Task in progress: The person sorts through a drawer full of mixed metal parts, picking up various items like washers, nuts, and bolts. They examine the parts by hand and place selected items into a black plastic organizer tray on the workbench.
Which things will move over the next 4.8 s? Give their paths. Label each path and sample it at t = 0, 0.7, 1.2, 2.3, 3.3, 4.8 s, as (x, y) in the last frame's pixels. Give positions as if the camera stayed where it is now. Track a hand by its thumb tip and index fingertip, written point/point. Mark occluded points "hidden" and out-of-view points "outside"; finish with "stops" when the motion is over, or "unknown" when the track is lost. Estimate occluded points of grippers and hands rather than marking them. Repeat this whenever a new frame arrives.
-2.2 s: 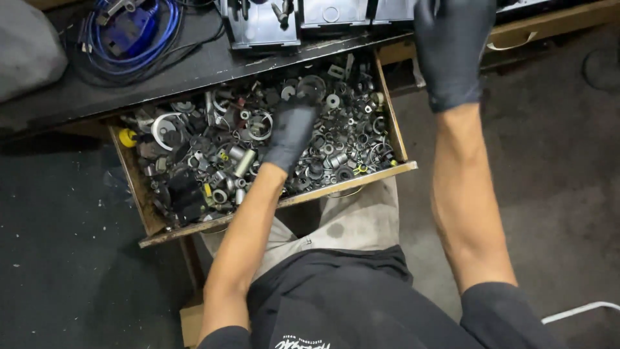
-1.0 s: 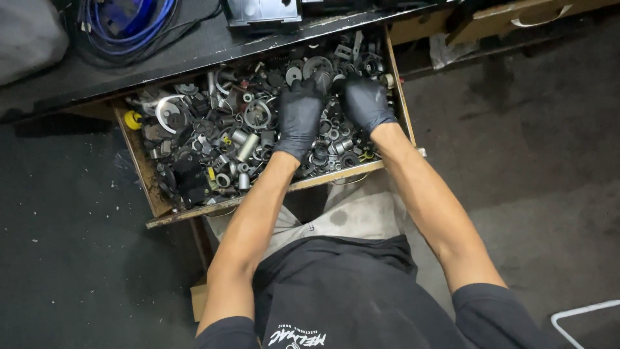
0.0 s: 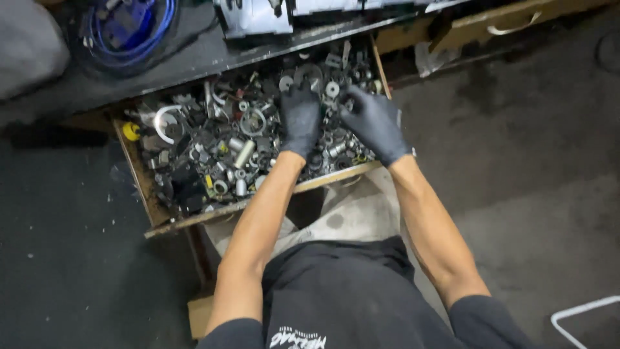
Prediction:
left hand: (310, 98)/(311, 98) (344, 114)/(347, 116) (322, 102)/(324, 98) (332, 98)/(334, 90) (325, 104)/(322, 105) (285, 119)/(283, 109)
right hand: (339, 111)/(340, 103) (347, 119)/(345, 104) outside (377, 98)/(371, 86) (351, 99)/(350, 104) (280, 8)/outside

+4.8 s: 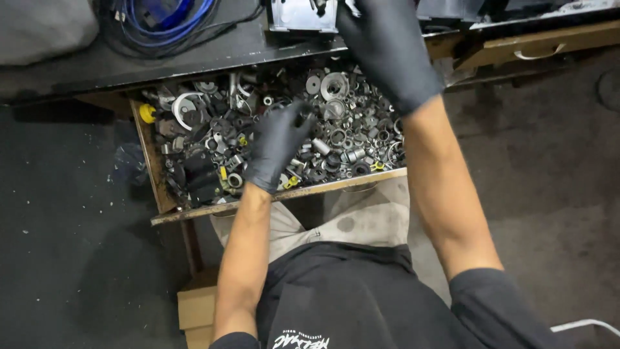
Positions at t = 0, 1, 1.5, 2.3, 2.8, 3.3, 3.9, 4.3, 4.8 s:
large grey metal disc with center hole: (334, 86) (334, 86) (334, 86) hidden hidden (373, 65) hidden hidden hidden
grey flat washer with small hole: (313, 84) (313, 84) (313, 84) (313, 84) (313, 84) (313, 84) (325, 95) (335, 103) hidden
left hand: (316, 120)/(314, 108) (334, 126)/(332, 99) (308, 116)/(310, 112) (331, 81)/(331, 77) (330, 104)/(329, 89) (300, 100)/(291, 100) (307, 87)/(311, 87) (347, 107)/(342, 99) (294, 90)/(292, 79)
right hand: (340, 9)/outside (372, 121)/(364, 101) (351, 126)/(342, 119) (404, 87)/(398, 71) (347, 105)/(347, 95) (383, 47)/(382, 35) (377, 85)/(376, 64) (345, 107)/(345, 92) unknown

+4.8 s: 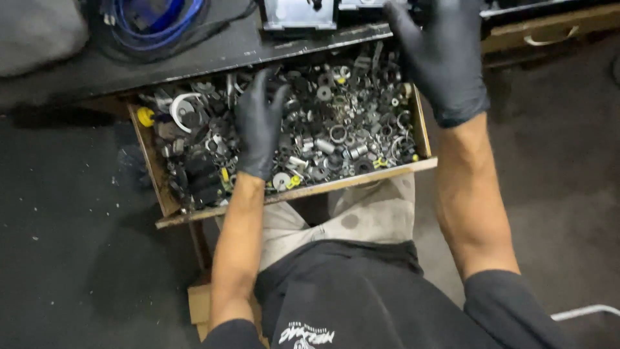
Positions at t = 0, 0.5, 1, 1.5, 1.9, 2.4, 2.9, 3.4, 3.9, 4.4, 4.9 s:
small grey washer: (324, 93) (340, 98) (355, 102) hidden hidden hidden hidden hidden hidden hidden hidden
small dark metal fastener: hidden hidden hidden hidden hidden hidden hidden hidden hidden (326, 72) (364, 117)
left hand: (292, 90)/(289, 79) (324, 73)/(328, 75) (357, 99)/(350, 89) (316, 86)/(322, 69) (328, 78)/(336, 66) (324, 66)/(330, 69) (331, 98)/(324, 98) (343, 66)/(342, 54) (317, 85)/(320, 86) (327, 77)/(323, 75) (360, 119)/(364, 107)

